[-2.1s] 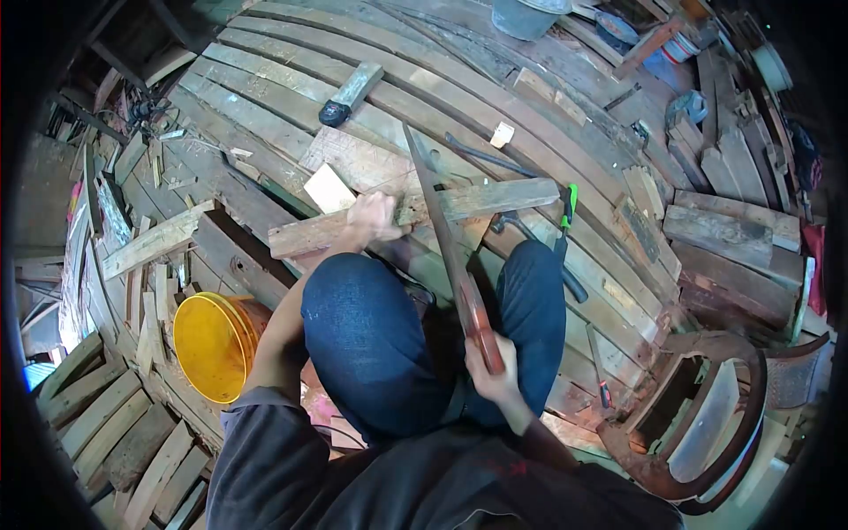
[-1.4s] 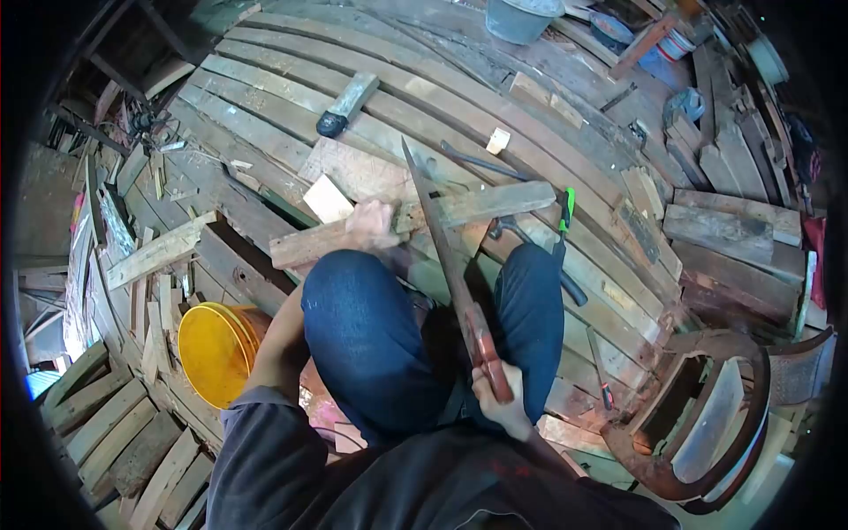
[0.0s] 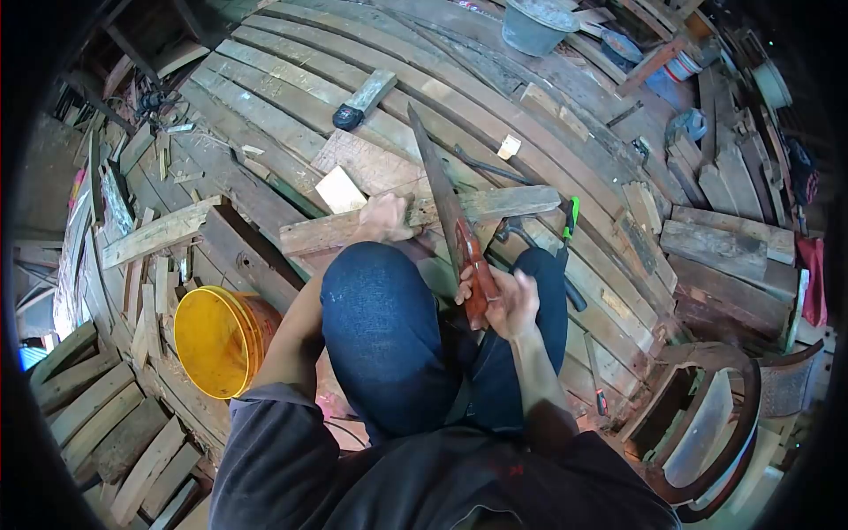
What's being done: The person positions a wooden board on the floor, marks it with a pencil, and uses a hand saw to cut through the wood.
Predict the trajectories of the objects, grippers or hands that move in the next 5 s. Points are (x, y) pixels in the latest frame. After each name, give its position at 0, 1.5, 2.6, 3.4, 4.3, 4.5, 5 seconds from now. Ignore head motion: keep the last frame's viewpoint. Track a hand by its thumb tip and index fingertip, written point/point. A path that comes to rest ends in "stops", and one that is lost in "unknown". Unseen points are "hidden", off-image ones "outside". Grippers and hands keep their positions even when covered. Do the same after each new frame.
hand saw with red-brown handle: (452, 223) (463, 260) (454, 246) (454, 248) (448, 241) (452, 241) (467, 237)
right hand: (507, 270)/(472, 273) (499, 318)/(491, 361) (479, 299)/(476, 342) (481, 306)/(477, 349) (482, 292)/(481, 332) (489, 286)/(489, 327) (512, 284)/(520, 313)

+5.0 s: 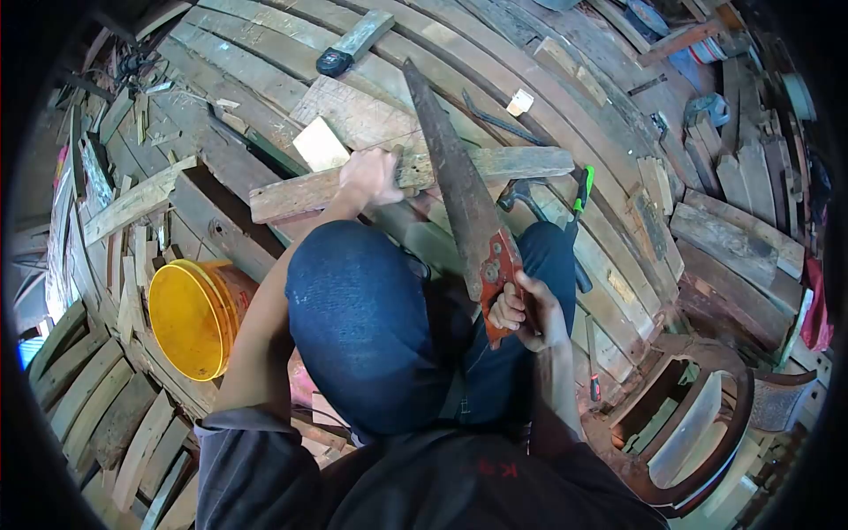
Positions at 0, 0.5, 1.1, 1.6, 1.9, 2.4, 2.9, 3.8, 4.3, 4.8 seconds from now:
hand saw with red-brown handle: (468, 209) (492, 198) (476, 215) (473, 242) (463, 241) (464, 244) (471, 283) (474, 256) (475, 260) (464, 262)
right hand: (520, 272)/(526, 306) (578, 288)/(538, 294) (495, 323)/(505, 328) (492, 359)/(501, 359) (474, 356)/(486, 367) (480, 371)/(485, 378) (477, 406)/(492, 421) (483, 381)/(496, 394) (487, 392)/(498, 396) (465, 372)/(480, 385)

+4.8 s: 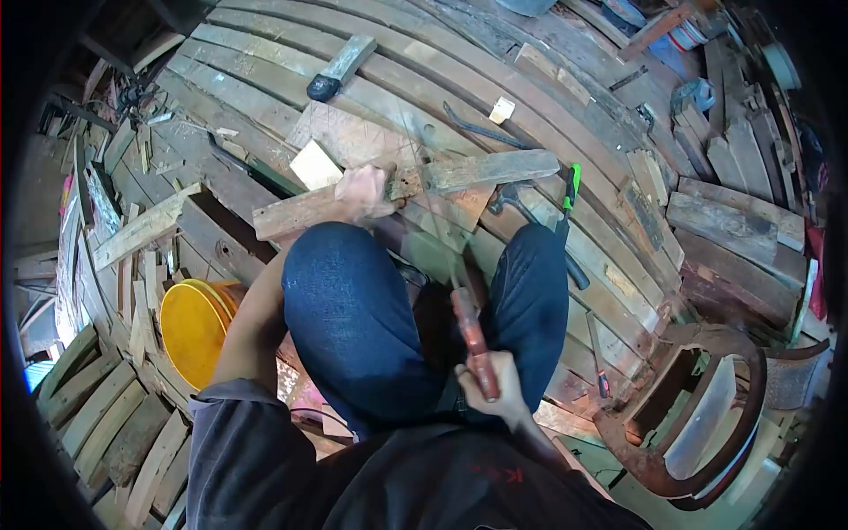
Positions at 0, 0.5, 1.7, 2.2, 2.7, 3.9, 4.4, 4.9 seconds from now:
hand saw with red-brown handle: (450, 262) (458, 257) (449, 229) (459, 255) (477, 279) (483, 273) (468, 250) (456, 211)
right hand: (458, 367)/(474, 380) (470, 367)/(482, 377) (463, 331)/(477, 342) (475, 371)/(495, 384) (503, 403)/(517, 410) (517, 398)/(530, 402) (487, 357)/(507, 370) (467, 306)/(486, 312)

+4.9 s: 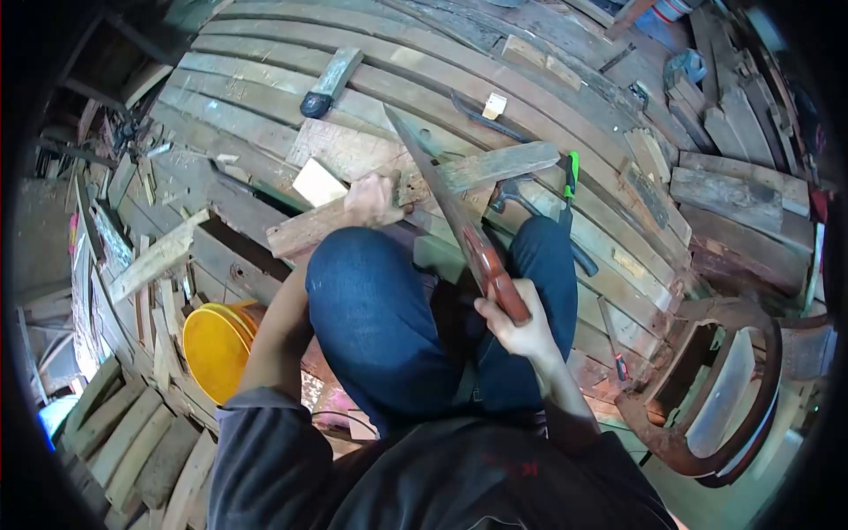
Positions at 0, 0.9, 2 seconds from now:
hand saw with red-brown handle: (456, 216) (484, 276) (455, 294)
long weathered wooden board: (412, 189) (411, 191) (377, 198)
left hand: (408, 210)/(394, 180) (405, 211)/(386, 182) (347, 211)/(347, 193)
right hand: (475, 306)/(493, 310) (517, 383)/(539, 397) (506, 407)/(528, 412)

